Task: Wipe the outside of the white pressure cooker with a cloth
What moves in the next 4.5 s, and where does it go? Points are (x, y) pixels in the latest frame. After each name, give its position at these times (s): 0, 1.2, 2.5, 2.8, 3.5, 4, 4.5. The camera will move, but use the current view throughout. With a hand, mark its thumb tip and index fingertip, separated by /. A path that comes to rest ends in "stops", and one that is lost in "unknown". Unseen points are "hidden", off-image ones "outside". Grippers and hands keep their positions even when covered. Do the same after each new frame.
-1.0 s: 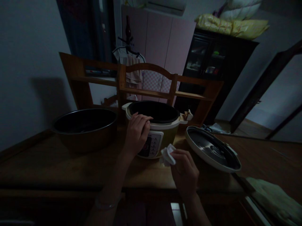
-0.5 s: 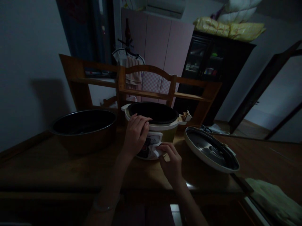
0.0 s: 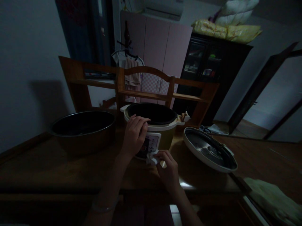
small white cloth: (152, 158) (154, 158) (172, 137) (163, 142) (175, 136) (163, 144) (159, 133)
right hand: (159, 162)/(154, 159) (161, 163)/(155, 159) (174, 140)/(172, 136) (165, 146)/(164, 140) (174, 138)/(173, 135) (164, 145)/(164, 143) (163, 137)/(162, 132)

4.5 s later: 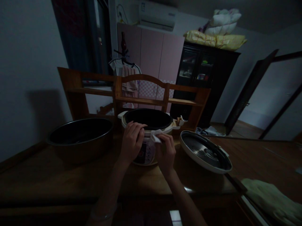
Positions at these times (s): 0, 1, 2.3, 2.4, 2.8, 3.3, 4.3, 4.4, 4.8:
small white cloth: (155, 137) (159, 144) (161, 154) (159, 155) (160, 153) (158, 160) (152, 163) (154, 164) (168, 168)
right hand: (159, 141)/(157, 137) (160, 147)/(159, 145) (163, 155)/(162, 154) (161, 156)/(160, 155) (159, 154)/(159, 151) (161, 159)/(159, 158) (158, 168)/(151, 163) (159, 169)/(153, 166) (170, 175)/(165, 168)

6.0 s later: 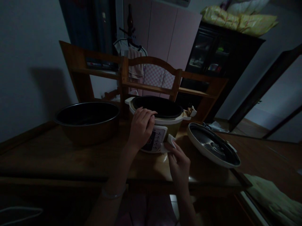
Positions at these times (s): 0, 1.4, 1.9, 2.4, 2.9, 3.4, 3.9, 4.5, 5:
small white cloth: (168, 143) (165, 144) (165, 143) (164, 147) (162, 145) (161, 146) (163, 148) (163, 150) (165, 146)
right hand: (170, 153)/(165, 145) (166, 145)/(167, 145) (167, 148)/(167, 145) (165, 150)/(166, 146) (162, 154)/(160, 148) (164, 154)/(164, 141) (163, 150)/(169, 136) (165, 155)/(165, 146) (167, 151)/(170, 143)

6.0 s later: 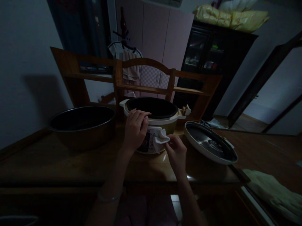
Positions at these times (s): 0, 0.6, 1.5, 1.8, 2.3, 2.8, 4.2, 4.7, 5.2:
small white cloth: (161, 139) (163, 140) (159, 135) (160, 135) (162, 136) (163, 138) (158, 151) (173, 147) (164, 130)
right hand: (164, 141)/(165, 140) (163, 144)/(164, 142) (165, 140)/(164, 137) (165, 139)/(166, 133) (165, 139)/(163, 137) (164, 143)/(162, 142) (159, 153)/(157, 153) (174, 149)/(174, 146) (166, 134)/(164, 134)

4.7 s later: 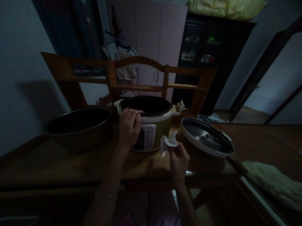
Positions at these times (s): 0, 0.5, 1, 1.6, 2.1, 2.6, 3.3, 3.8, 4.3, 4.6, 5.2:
small white cloth: (168, 143) (157, 127) (157, 130) (157, 133) (153, 142) (154, 130) (152, 138) (155, 146) (154, 133) (156, 135) (154, 144)
right hand: (168, 145)/(169, 142) (159, 131)/(158, 131) (157, 131)/(158, 132) (155, 134)/(156, 135) (154, 142)/(154, 142) (154, 129)/(156, 130) (155, 141)/(154, 138) (158, 148)/(157, 144) (157, 136)/(157, 136) (156, 140)/(157, 142) (154, 148)/(155, 152)

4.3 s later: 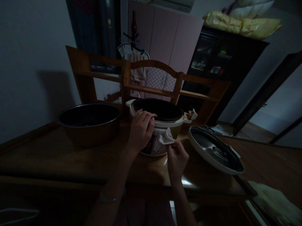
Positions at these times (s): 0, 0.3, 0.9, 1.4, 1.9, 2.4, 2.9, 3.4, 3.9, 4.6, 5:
small white cloth: (165, 139) (166, 141) (163, 150) (155, 159) (179, 140) (172, 144) (168, 151) (168, 152) (170, 152) (181, 134) (187, 122)
right hand: (168, 142)/(167, 142) (166, 146)/(166, 148) (162, 153)/(162, 158) (158, 162)/(158, 163) (182, 144)/(181, 139) (173, 149)/(169, 149) (170, 158)/(168, 157) (171, 159)/(168, 156) (171, 158)/(169, 156) (180, 135)/(176, 134) (183, 122)/(180, 118)

